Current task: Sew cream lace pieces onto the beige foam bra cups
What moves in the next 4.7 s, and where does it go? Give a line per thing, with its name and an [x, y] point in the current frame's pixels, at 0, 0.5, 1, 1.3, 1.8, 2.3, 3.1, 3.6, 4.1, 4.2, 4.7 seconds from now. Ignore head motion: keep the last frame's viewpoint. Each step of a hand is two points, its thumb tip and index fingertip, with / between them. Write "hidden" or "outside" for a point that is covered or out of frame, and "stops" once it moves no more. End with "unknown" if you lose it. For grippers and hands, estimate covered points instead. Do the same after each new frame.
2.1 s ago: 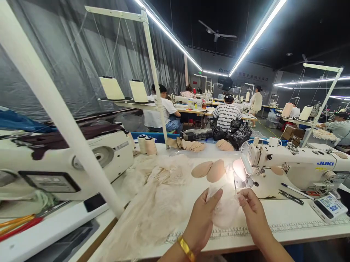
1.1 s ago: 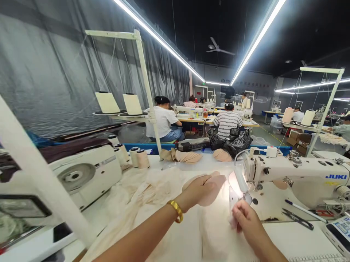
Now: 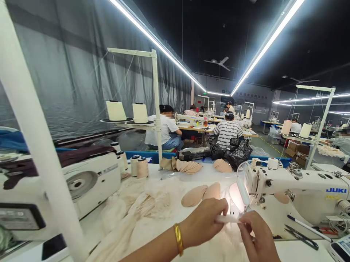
cream lace piece: [232, 231] [215, 210] [218, 214] [218, 213] [218, 212] [219, 209] [224, 204] [224, 200] [226, 196] stops
beige foam bra cup: [228, 219] [234, 223] [239, 229] [240, 227] [240, 228] [240, 224] [242, 222] [241, 218] [237, 206] [237, 205] [235, 200]
left hand: [220, 219]/[222, 218] [229, 235]/[228, 238] [235, 229]/[232, 238] [236, 228]/[233, 237] [238, 225]/[236, 234] [239, 223]/[239, 229] [244, 221]/[240, 225] [243, 219]/[240, 223] [243, 218]/[241, 221] stops
right hand: [241, 225]/[237, 228] [240, 232]/[238, 242] [255, 231]/[245, 236] [254, 231]/[246, 237] [255, 229]/[245, 231] [255, 230]/[247, 234] [257, 225]/[249, 226] [256, 223]/[249, 226] [257, 224]/[248, 226] [257, 225]/[249, 228] [256, 225]/[250, 229]

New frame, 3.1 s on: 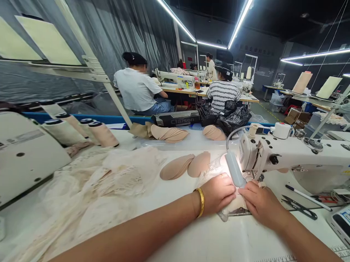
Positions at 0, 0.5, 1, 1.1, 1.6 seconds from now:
cream lace piece: [213, 176] [212, 172] [215, 168] stops
beige foam bra cup: [232, 195] [232, 191] [228, 179] [227, 178] [226, 173]

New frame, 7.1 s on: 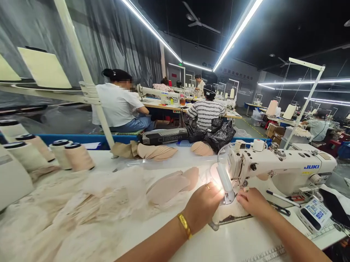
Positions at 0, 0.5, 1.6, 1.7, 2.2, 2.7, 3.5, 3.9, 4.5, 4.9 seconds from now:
black thread snips: [280, 209] [273, 204] [259, 206] [270, 209] stops
left hand: [218, 195]/[224, 201] [232, 218]/[231, 231] [222, 199]/[223, 207] [221, 196]/[221, 204] [224, 194]/[225, 202] stops
right hand: [240, 197]/[241, 206] [275, 209]/[270, 206] [260, 207]/[260, 205] [258, 204]/[256, 198] [236, 192]/[237, 193] [231, 193]/[231, 195] stops

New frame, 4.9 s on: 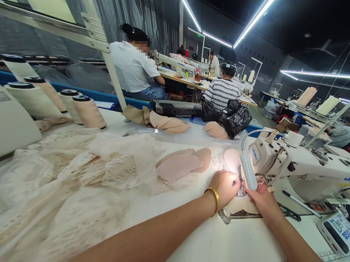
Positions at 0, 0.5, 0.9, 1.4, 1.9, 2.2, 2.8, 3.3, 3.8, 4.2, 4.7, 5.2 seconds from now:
cream lace piece: [172, 178] [172, 178] [172, 178] [172, 178] [194, 159] [180, 162] [210, 209] [229, 211] [230, 202] [228, 198] stops
beige foam bra cup: [178, 167] [178, 167] [178, 167] [178, 167] [199, 160] [187, 165] [211, 224] [229, 221] [235, 207] [234, 203] stops
left hand: [236, 183]/[235, 192] [237, 182]/[238, 190] [236, 183]/[234, 193] [237, 185]/[237, 192] [207, 170]/[205, 168] [177, 185]/[183, 181] [214, 189]/[213, 187] [222, 215]/[221, 222] [227, 210]/[220, 219] [230, 203]/[227, 206] [229, 202]/[224, 208] [231, 202]/[232, 205]
right hand: [243, 185]/[242, 187] [241, 185]/[241, 186] [241, 184]/[241, 186] [244, 184]/[243, 188] [262, 200]/[258, 201] [261, 205]/[256, 203] [250, 219]/[244, 220] [234, 247]/[226, 237] [243, 221]/[242, 229] [249, 214]/[238, 215] [249, 211]/[237, 208] [249, 211]/[236, 212]

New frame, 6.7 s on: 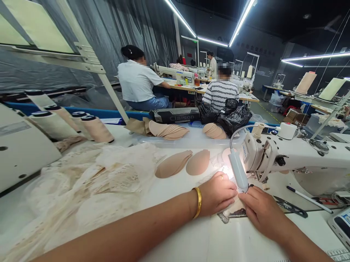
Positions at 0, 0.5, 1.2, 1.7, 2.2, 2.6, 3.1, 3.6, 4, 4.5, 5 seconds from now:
cream lace piece: [217, 172] [218, 163] [218, 163] [218, 163] [218, 162] [221, 159] [215, 197] [218, 229] [219, 247] [204, 261] outside
beige foam bra cup: [232, 194] [230, 180] [230, 179] [230, 179] [229, 178] [226, 170] [219, 207] [221, 236] [223, 255] outside outside
black thread snips: [291, 207] [291, 207] [291, 207] [291, 207] [291, 207] [272, 195] [250, 220] [259, 216] [300, 219] stops
left hand: [234, 199]/[235, 199] [233, 191]/[235, 191] [231, 193]/[235, 194] [229, 194]/[228, 196] [229, 190]/[231, 191] [225, 183]/[229, 186] [208, 205]/[218, 213] [204, 224]/[217, 235] [203, 238]/[221, 252] outside/[217, 249] [208, 238]/[221, 240]
right hand: [249, 203]/[240, 206] [249, 197]/[238, 194] [251, 200]/[245, 206] [250, 201]/[246, 207] [251, 201]/[244, 204] [271, 200]/[264, 193] [254, 223]/[259, 229] [257, 220]/[263, 227] [259, 232]/[258, 211] outside outside/[247, 220]

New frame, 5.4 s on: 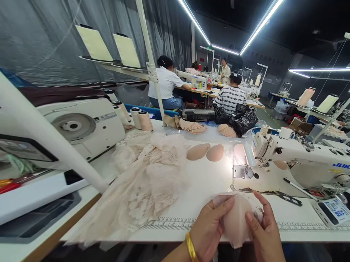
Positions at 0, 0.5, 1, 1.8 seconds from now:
cream lace piece: [237, 212] [238, 210] [241, 207] [243, 199]
beige foam bra cup: [237, 220] [238, 217] [243, 214] [244, 191]
left hand: [237, 197]/[238, 196] [236, 194]/[238, 193] [244, 191]/[246, 196] [230, 208]/[231, 215]
right hand: [249, 212]/[254, 192] [247, 212]/[254, 190] [250, 210]/[258, 187] [249, 186]/[247, 192]

